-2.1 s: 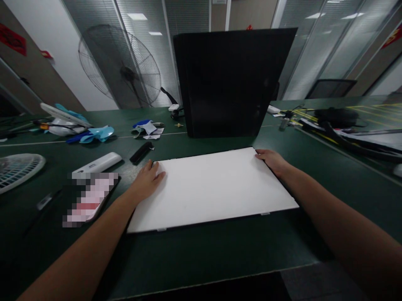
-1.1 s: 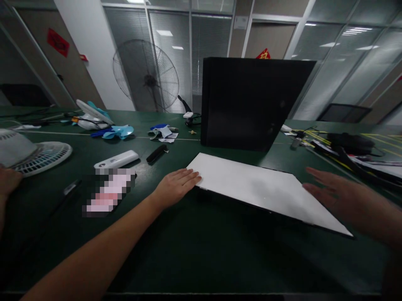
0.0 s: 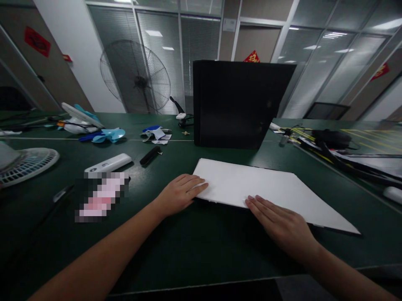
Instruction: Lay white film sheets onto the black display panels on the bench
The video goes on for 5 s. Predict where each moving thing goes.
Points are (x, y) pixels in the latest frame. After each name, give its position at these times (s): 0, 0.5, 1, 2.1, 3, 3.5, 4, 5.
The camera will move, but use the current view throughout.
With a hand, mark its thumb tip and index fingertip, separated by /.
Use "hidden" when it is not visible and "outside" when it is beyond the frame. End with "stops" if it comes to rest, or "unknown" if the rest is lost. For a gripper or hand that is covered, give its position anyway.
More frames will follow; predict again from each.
black display panel: hidden hidden (321, 187) (324, 168) (314, 181) (312, 163) (312, 167) hidden
opaque white film sheet: (264, 191) (288, 202) hidden hidden (319, 172) hidden hidden (334, 183)
left hand: (195, 195)/(208, 186) (189, 183)/(188, 168) (185, 181)/(185, 170) (185, 182)/(186, 173) stops
right hand: (267, 215)/(246, 203) (333, 256)/(311, 220) (330, 175)/(326, 165) (344, 149)/(346, 144) (320, 184)/(308, 171) (348, 156)/(349, 150) (348, 163)/(347, 155) unknown

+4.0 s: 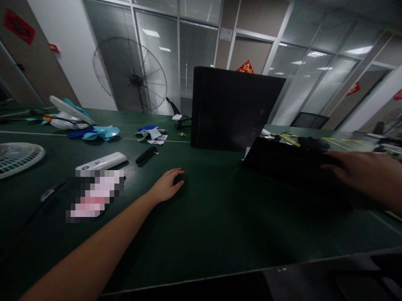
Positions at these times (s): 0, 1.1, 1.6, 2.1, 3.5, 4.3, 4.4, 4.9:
black display panel: (298, 169) hidden (262, 179) (212, 212) (202, 188) stops
translucent film sheet: hidden hidden hidden (313, 196) (307, 196) (309, 194) (300, 191) (220, 185)
left hand: (183, 181)/(184, 173) (181, 182)/(183, 173) (164, 159)/(171, 162) unknown

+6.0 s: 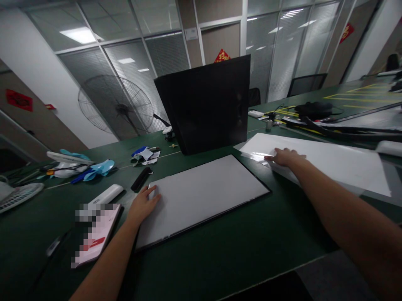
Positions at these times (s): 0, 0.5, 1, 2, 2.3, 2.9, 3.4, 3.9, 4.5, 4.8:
opaque white film sheet: (320, 159) (320, 159) (320, 159) (320, 159) (320, 159) (315, 160) (309, 161) (253, 168) (210, 193) (199, 194)
translucent film sheet: (314, 176) (315, 174) (297, 165) (211, 190) (200, 194) (198, 196) (196, 196) (188, 201) (145, 228) (140, 233)
right hand: (264, 156)/(275, 152) (263, 158)/(273, 154) (267, 157)/(274, 153) (210, 201)/(208, 191) (213, 214)/(203, 196) (258, 152)/(269, 142) (259, 156)/(268, 153) (224, 179)/(227, 166) (223, 177)/(224, 170) (223, 185)/(220, 174)

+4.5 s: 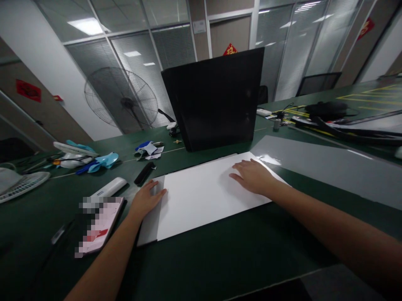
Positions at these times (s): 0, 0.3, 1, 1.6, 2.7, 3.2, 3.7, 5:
opaque white film sheet: (217, 192) (207, 192) (204, 194) stops
glossy gray film sheet: (330, 166) (330, 166) (336, 169) (338, 170) (308, 182) (220, 214) (226, 178) hidden
left hand: (164, 189)/(158, 183) (156, 192)/(154, 180) (157, 189)/(157, 183) stops
right hand: (230, 176)/(231, 169) (230, 185)/(226, 172) (268, 156)/(275, 153) (269, 155)/(273, 152) (237, 173)/(246, 164) (223, 189)/(218, 180) (223, 190)/(223, 182) (221, 221)/(205, 202)

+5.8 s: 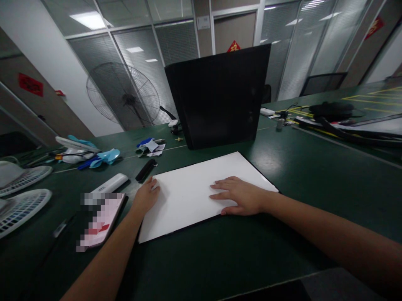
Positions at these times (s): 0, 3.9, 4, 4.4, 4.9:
black display panel: hidden hidden hidden (342, 244) (324, 218)
opaque white film sheet: (204, 192) (218, 267) (262, 264) hidden (363, 233)
left hand: (157, 187)/(160, 185) (193, 205)/(196, 202) (200, 206)/(204, 206) (286, 249)/(276, 220) (274, 201)/(264, 190)
right hand: (223, 216)/(210, 198) outside/(255, 284) unknown

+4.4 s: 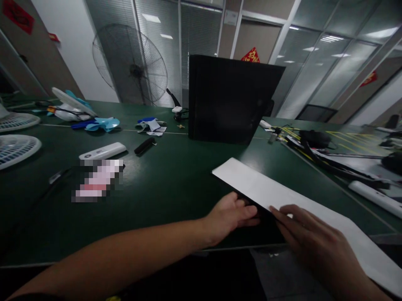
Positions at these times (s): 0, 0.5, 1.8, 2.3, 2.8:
black display panel: (289, 216) (284, 208) (215, 191) (215, 191) (206, 195)
opaque white film sheet: (298, 209) (300, 197) (256, 155) stops
left hand: (257, 208)/(253, 196) (253, 191)/(248, 183) (168, 212)/(175, 215) (143, 224)/(155, 203) (139, 219)/(141, 196)
right hand: (288, 227)/(269, 214) (268, 203)/(260, 187) unknown

